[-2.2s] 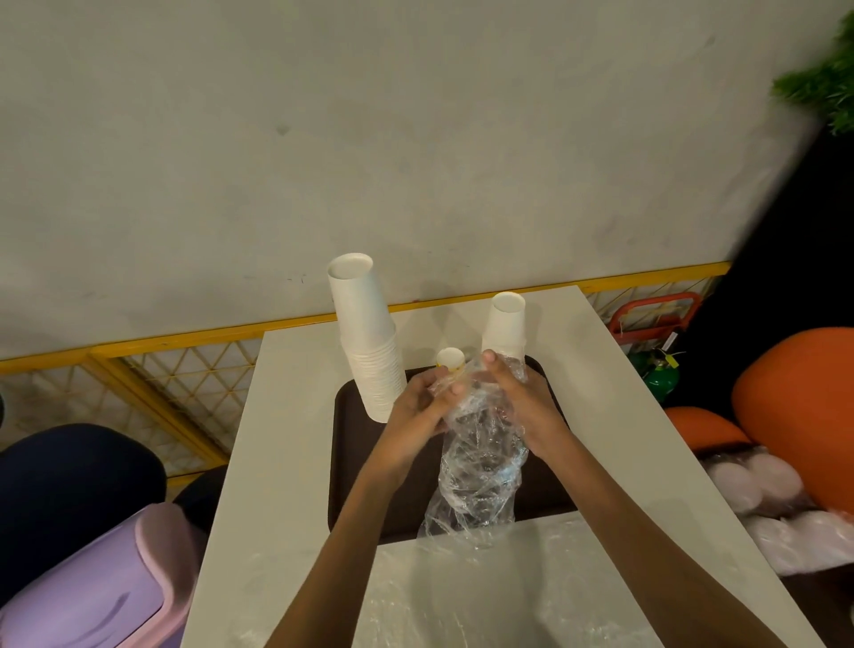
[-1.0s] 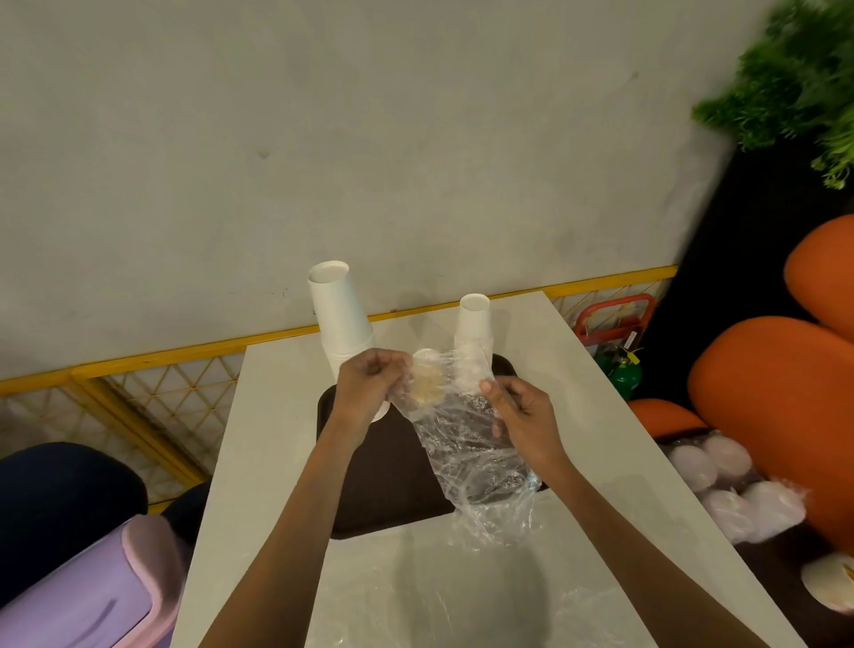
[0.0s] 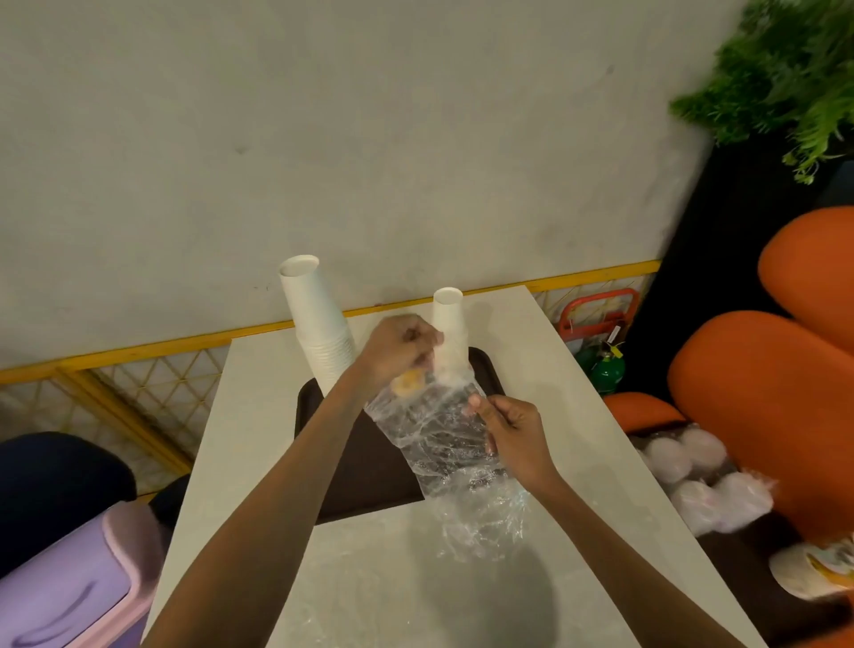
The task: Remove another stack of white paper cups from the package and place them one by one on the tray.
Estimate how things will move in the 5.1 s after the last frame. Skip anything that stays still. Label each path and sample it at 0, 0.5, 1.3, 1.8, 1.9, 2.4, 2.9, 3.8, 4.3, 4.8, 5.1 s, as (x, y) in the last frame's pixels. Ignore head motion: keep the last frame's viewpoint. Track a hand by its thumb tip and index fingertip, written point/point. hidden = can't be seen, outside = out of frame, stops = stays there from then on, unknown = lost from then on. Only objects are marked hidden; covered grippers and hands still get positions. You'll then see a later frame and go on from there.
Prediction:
empty clear plastic sleeve: (451, 454) (451, 448) (437, 437) (424, 449) (425, 451) (420, 448) (432, 449) (437, 444) (414, 432) (444, 427) (440, 451)
left hand: (436, 334)/(437, 343) (454, 317)/(454, 325) (435, 405)/(435, 406) (416, 421)/(411, 426) (413, 425)/(407, 435) (423, 421)/(410, 433) (423, 430)/(418, 431) (405, 425)/(408, 441) (383, 359)/(395, 375) (415, 442)/(405, 469) (407, 430)/(404, 454)
right hand: (475, 397)/(465, 416) (472, 392)/(464, 404) (431, 343)/(426, 330) (407, 335)/(405, 339) (416, 317)/(408, 331) (406, 357)/(417, 359) (413, 353)/(421, 359) (444, 339)/(446, 342) (434, 397)/(428, 396) (467, 346)/(456, 353) (445, 411)/(437, 405)

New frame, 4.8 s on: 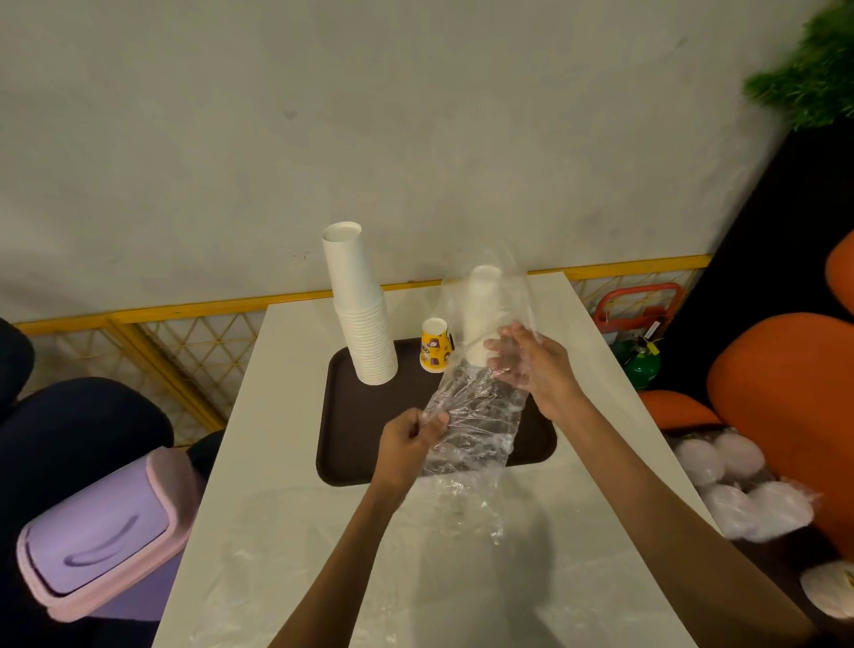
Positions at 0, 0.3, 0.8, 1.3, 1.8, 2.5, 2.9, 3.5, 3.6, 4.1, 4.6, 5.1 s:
empty clear plastic sleeve: (478, 401) (471, 424) (473, 436) (447, 435) (432, 436) (422, 455) (421, 456) (408, 452) (409, 452) (416, 461) (407, 470) (401, 493)
left hand: (447, 413)/(434, 439) (440, 401)/(435, 424) (429, 459)/(427, 471) (375, 465)/(376, 481) (377, 483)/(383, 495) (375, 477)/(377, 483) (365, 468)/(366, 466) (347, 487)/(343, 477) (340, 488)/(336, 479) (336, 509)/(333, 494) (338, 489)/(338, 502) (310, 471)/(323, 485)
right hand: (508, 322)/(495, 329) (479, 385)/(471, 379) (507, 386)/(499, 383) (503, 395)/(498, 395) (500, 403)/(496, 401) (404, 423)/(419, 426) (366, 414)/(369, 415) (368, 391)/(366, 399) (370, 389)/(369, 397) (354, 402)/(355, 405) (348, 401)/(352, 406) (362, 425)/(382, 438)

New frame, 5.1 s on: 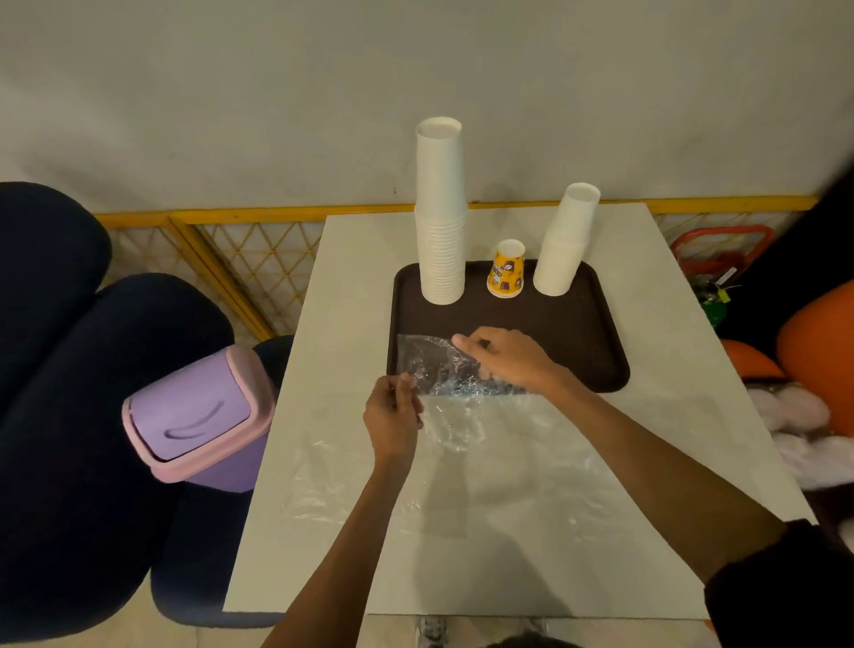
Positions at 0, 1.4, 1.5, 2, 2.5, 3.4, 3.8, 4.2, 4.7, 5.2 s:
empty clear plastic sleeve: (494, 404) (535, 468) (535, 465) (530, 465) (534, 464) (525, 468) (502, 472) (528, 472) (534, 472) (521, 474)
left hand: (401, 375)/(413, 389) (397, 437)/(385, 427) (411, 428)/(407, 420) (441, 447)/(419, 417) (441, 447)/(417, 414) (513, 428)/(503, 405) (539, 443)/(522, 420) (552, 443)/(525, 414) stops
right hand: (455, 337)/(467, 353) (448, 448)/(451, 433) (445, 442)/(447, 427) (451, 457)/(454, 426) (474, 447)/(476, 419) (528, 414)/(524, 400) (656, 406)/(672, 401) (659, 420)/(652, 433) (684, 407)/(687, 446) (651, 427)/(650, 408)

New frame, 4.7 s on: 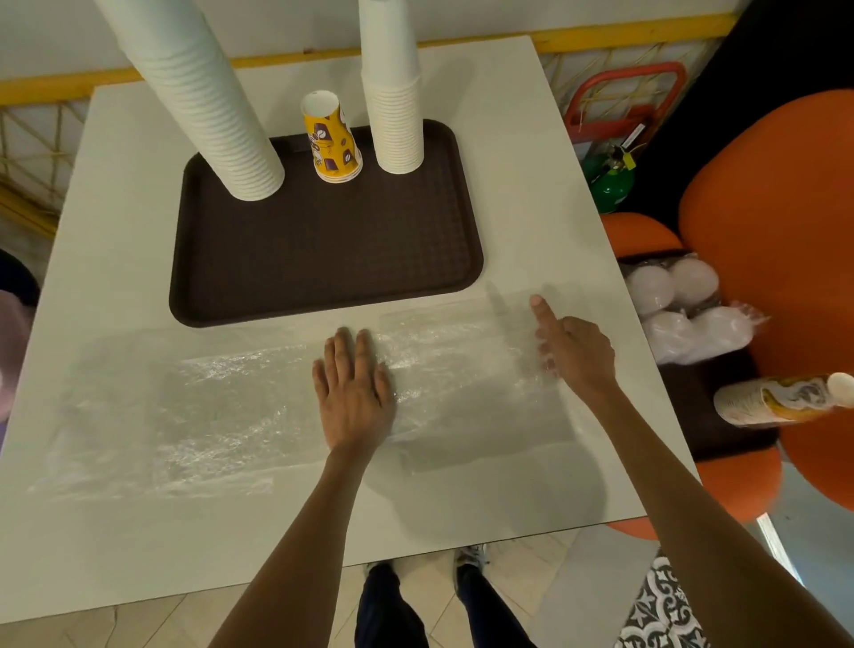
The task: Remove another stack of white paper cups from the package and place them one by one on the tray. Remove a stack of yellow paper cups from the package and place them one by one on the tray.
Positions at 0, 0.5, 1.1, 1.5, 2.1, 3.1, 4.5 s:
empty clear plastic sleeve: (350, 404) (343, 406) (344, 408) (355, 406) (351, 410) (346, 413) (359, 375)
left hand: (377, 363)/(357, 329) (380, 362)/(359, 331) (380, 367)/(359, 330) (456, 349)/(448, 322) (473, 362)/(464, 334) (474, 361)/(462, 336) (722, 369)/(714, 358)
right hand: (531, 297)/(543, 343) (484, 329)/(489, 305) (469, 346)/(467, 321) (559, 317)/(536, 303) (547, 305)/(543, 298) (501, 355)/(500, 328) (817, 375)/(781, 384)

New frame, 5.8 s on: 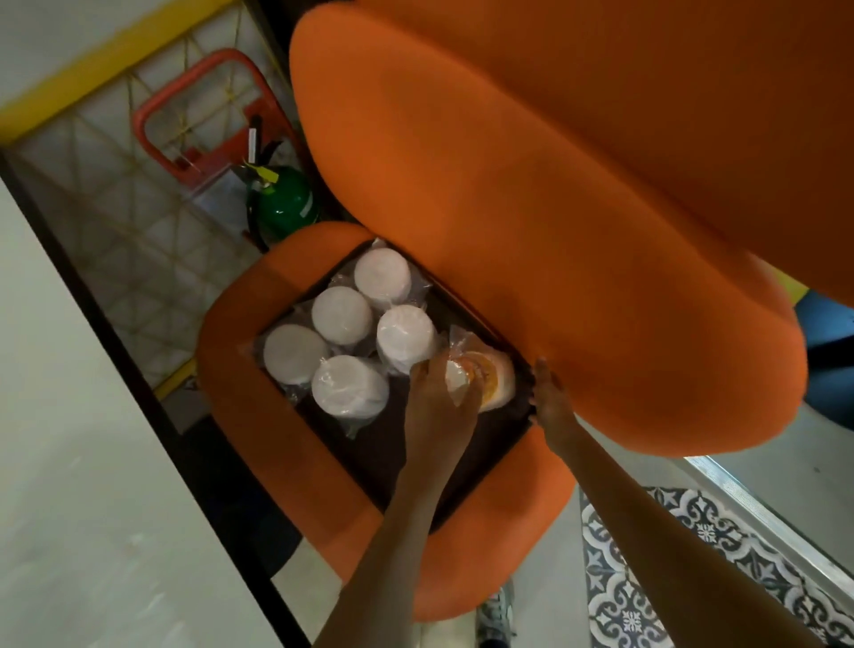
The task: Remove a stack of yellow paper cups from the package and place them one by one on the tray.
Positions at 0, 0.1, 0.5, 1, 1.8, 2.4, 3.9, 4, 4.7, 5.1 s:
stack of yellow paper cups in plastic wrap: (482, 378) (466, 383) (442, 406) (344, 409) outside outside outside outside outside outside
left hand: (476, 376)/(452, 343) (454, 390)/(428, 357) (439, 428)/(413, 386) (65, 500)/(278, 419) unknown

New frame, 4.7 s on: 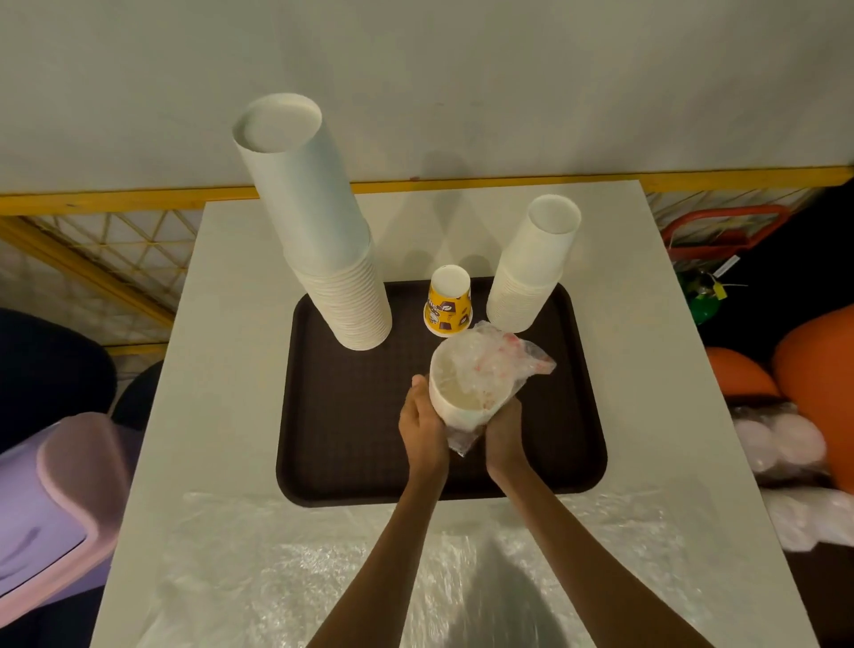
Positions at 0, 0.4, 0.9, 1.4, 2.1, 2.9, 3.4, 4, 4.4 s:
stack of yellow paper cups in plastic wrap: (470, 383) (469, 384) (467, 384) (469, 385) (466, 367) (509, 403) (550, 452) (592, 447) (671, 473)
left hand: (423, 380)/(443, 373) (430, 376)/(434, 347) (452, 397)/(432, 358) (444, 397)/(412, 346) (463, 399)/(436, 353) (503, 452)/(481, 403) (508, 504)/(480, 431) (574, 524)/(525, 418) (713, 580)/(621, 464)
right hand: (474, 359)/(475, 364) (499, 389)/(496, 364) (476, 401)/(485, 368) (492, 385)/(516, 331) (462, 399)/(474, 366) (522, 418)/(510, 396) (559, 381)/(550, 343) (674, 479)/(566, 412) (661, 427)/(637, 358)

